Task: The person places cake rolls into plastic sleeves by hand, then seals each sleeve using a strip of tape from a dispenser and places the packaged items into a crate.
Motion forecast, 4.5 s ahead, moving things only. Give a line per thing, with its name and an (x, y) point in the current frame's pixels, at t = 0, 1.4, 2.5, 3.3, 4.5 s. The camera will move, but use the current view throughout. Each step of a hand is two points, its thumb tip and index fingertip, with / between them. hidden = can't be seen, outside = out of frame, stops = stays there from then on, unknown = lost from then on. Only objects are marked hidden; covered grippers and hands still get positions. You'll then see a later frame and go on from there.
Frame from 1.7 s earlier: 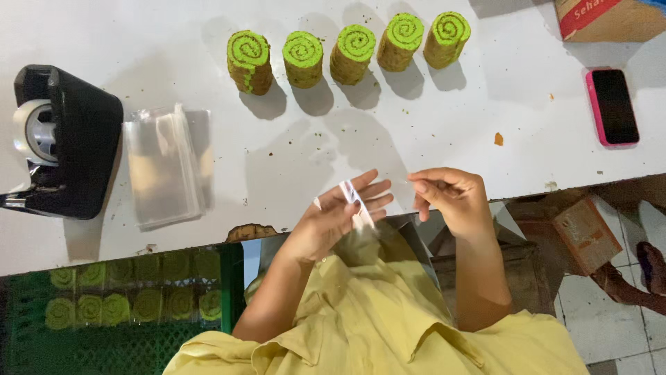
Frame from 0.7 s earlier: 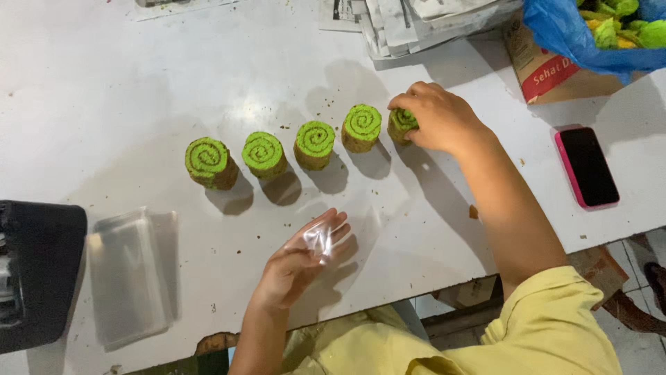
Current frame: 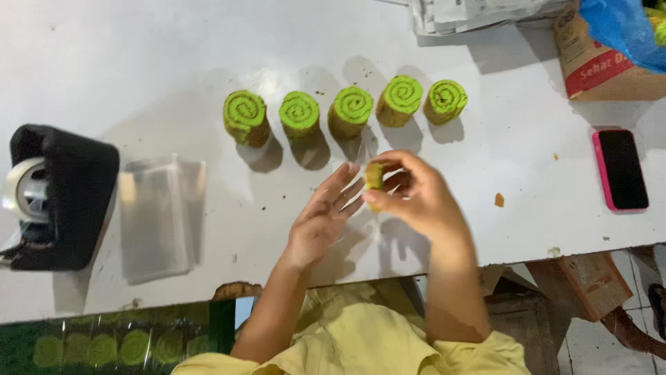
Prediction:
green spiral cake roll slice: (374, 185) (351, 192) (338, 200) (350, 199) (359, 201)
clear plastic sleeve: (359, 198) (346, 210) (344, 212) (354, 209) (357, 206)
left hand: (336, 223)/(344, 168) (328, 208)/(341, 169) (345, 211)/(340, 175) (307, 190)/(349, 173) (341, 219)/(351, 174)
right hand: (361, 201)/(372, 159) (341, 212)/(362, 176) (339, 216)/(348, 188) (369, 206)/(364, 184) (343, 219)/(368, 183)

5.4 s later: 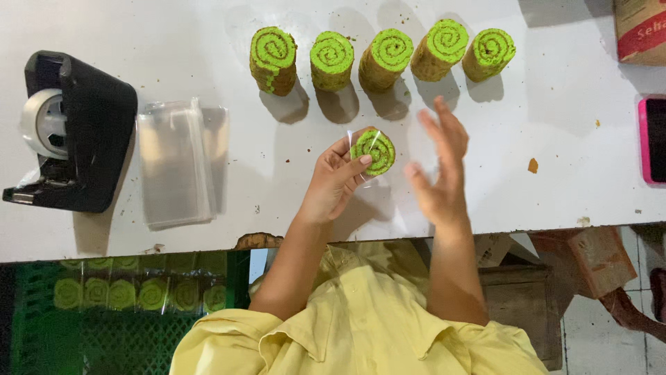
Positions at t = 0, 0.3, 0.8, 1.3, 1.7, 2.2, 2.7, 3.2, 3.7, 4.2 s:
green spiral cake roll slice: (373, 152) (376, 157) (381, 158) (376, 156) (352, 153) (348, 164) (361, 159) (355, 165) (247, 201) (241, 196)
clear plastic sleeve: (377, 156) (387, 156) (384, 158) (377, 158) (353, 153) (349, 161) (361, 157) (355, 165) (249, 204) (241, 196)
left hand: (371, 158)/(369, 132) (374, 164)/(366, 130) (381, 168)/(368, 131) (385, 172)/(370, 132) (351, 160)/(339, 127) (346, 173)/(325, 133) (350, 171)/(344, 157) (343, 176)/(337, 164) outside (27, 175)/(31, 186)
right hand: (409, 164)/(420, 109) (425, 145)/(415, 155) (396, 161)/(395, 176) (382, 180)/(386, 175) (453, 132)/(431, 155) (353, 177)/(359, 161) (357, 176)/(367, 158) (354, 175)/(363, 164) (256, 213)/(255, 197) (247, 206)/(247, 196)

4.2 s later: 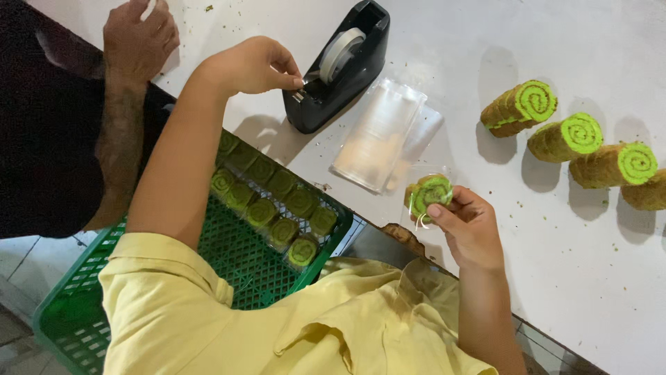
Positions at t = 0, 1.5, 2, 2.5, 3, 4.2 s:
green spiral cake roll slice: (429, 197) (488, 224) (600, 296) (625, 326) outside outside
clear plastic sleeve: (429, 197) (489, 225) (606, 298) (633, 327) outside outside
strip of clear tape: (309, 81) (484, 255) (590, 302) hidden hidden hidden
left hand: (302, 81)/(293, 90) (459, 258)/(473, 254) (584, 297)/(619, 257) (614, 334)/(618, 248) (606, 282)/(595, 237) (370, 151)/(372, 151)
right hand: (431, 208)/(431, 199) (480, 238)/(496, 227) (559, 296)/(583, 288) (608, 337)/(623, 323) outside (562, 265)/(574, 250)

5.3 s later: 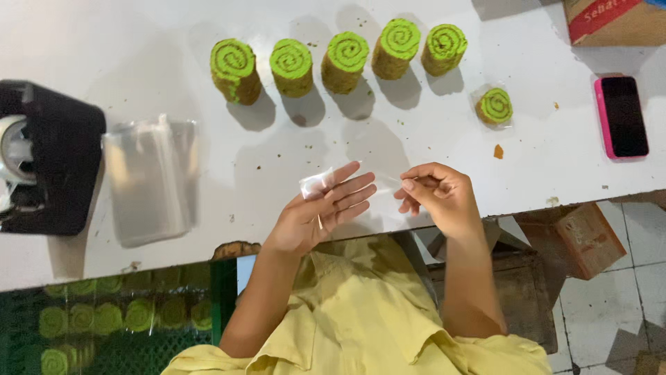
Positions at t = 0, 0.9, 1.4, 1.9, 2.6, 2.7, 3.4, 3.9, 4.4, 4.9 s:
green spiral cake roll slice: (446, 42) (461, 36) (480, 19) (358, 154) (349, 174) (348, 174) (330, 182) (335, 184) (335, 185) (334, 195)
clear plastic sleeve: (352, 187) (371, 160) (347, 163) (348, 161) (342, 168) (343, 168) (345, 173) (340, 180) (337, 181) (351, 187)
left hand: (332, 196)/(354, 165) (339, 171)/(354, 144) (328, 162)/(343, 135) (330, 186)/(340, 143) (291, 183)/(334, 157) (308, 191)/(332, 157) (318, 184)/(315, 158) (328, 183)/(329, 160) (338, 187)/(334, 167) (337, 193)/(335, 177)
right hand: (405, 185)/(403, 178) (459, 57)/(446, 29) (474, 28)/outside (346, 158)/(363, 135) (348, 196)/(364, 153) (344, 195)/(362, 154) (361, 187)/(344, 172) (348, 189)/(355, 172) (340, 195)/(351, 173) (381, 170)/(379, 188)

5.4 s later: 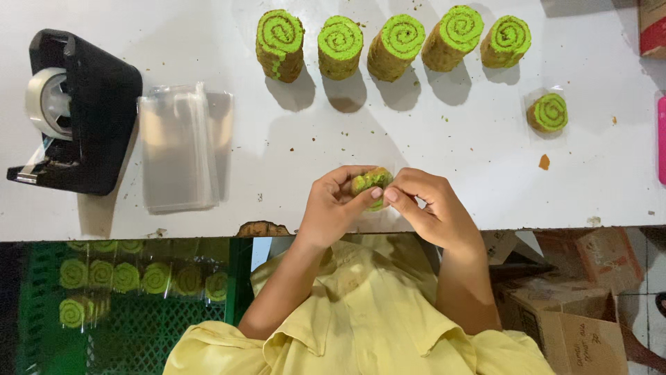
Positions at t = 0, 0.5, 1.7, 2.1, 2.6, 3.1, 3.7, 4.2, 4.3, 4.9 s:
green spiral cake roll slice: (371, 187) (372, 188) (378, 178) (371, 181) (323, 192) (267, 199) (259, 200) (256, 204) (259, 203) (267, 209)
clear plastic sleeve: (375, 189) (375, 191) (377, 179) (369, 179) (321, 184) (266, 195) (257, 197) (255, 201) (257, 200) (267, 203)
strip of clear tape: hidden hidden hidden hidden hidden hidden (38, 158) (45, 173) (46, 171) (127, 236)
left hand: (384, 189)/(379, 169) (379, 190)/(381, 170) (362, 186)/(357, 167) (357, 189)/(350, 172) (316, 201)/(309, 181) (15, 153)/(22, 148) (18, 156)/(24, 170) (43, 178)/(47, 191) (45, 176)/(47, 188) (111, 232)/(122, 223)
right hand: (387, 190)/(394, 214) (389, 193)/(379, 206) (378, 188)/(386, 180) (373, 191)/(386, 184) (325, 198)/(330, 187) (284, 205)/(280, 185) (280, 203)/(275, 183) (277, 207)/(274, 188) (279, 207)/(276, 187) (285, 213)/(292, 201)

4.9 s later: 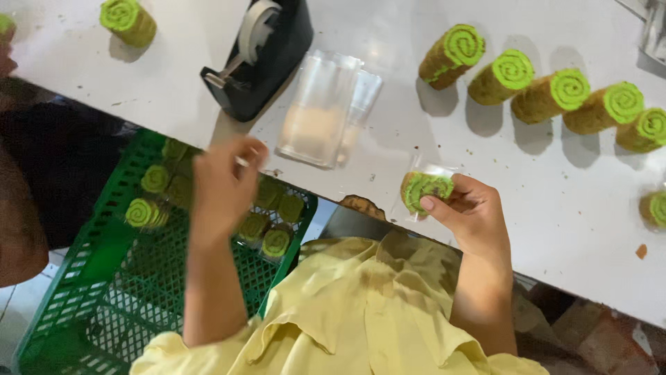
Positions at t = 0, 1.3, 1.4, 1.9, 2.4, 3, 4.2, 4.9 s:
green spiral cake roll slice: (426, 191) (543, 259) (542, 260) (560, 265) (661, 207) outside stops
clear plastic sleeve: (428, 186) (545, 260) (546, 257) (559, 265) outside outside stops
clear plastic sleeve: hidden hidden hidden hidden hidden hidden (321, 109) (426, 216)
strip of clear tape: (266, 167) (553, 260) (555, 268) hidden hidden hidden hidden hidden
left hand: (257, 158)/(267, 154) (539, 255)/(579, 209) (542, 272)/(583, 220) (591, 278)/(593, 229) (568, 243)/(558, 225) (558, 270)/(587, 220) (304, 134)/(310, 123) (403, 199)/(429, 201)
right hand: (415, 202)/(427, 194) (539, 274)/(545, 255) (544, 279)/(548, 264) (577, 281)/(567, 265) outside (602, 235)/(536, 185) (624, 238)/(521, 214) (528, 241)/(478, 185)

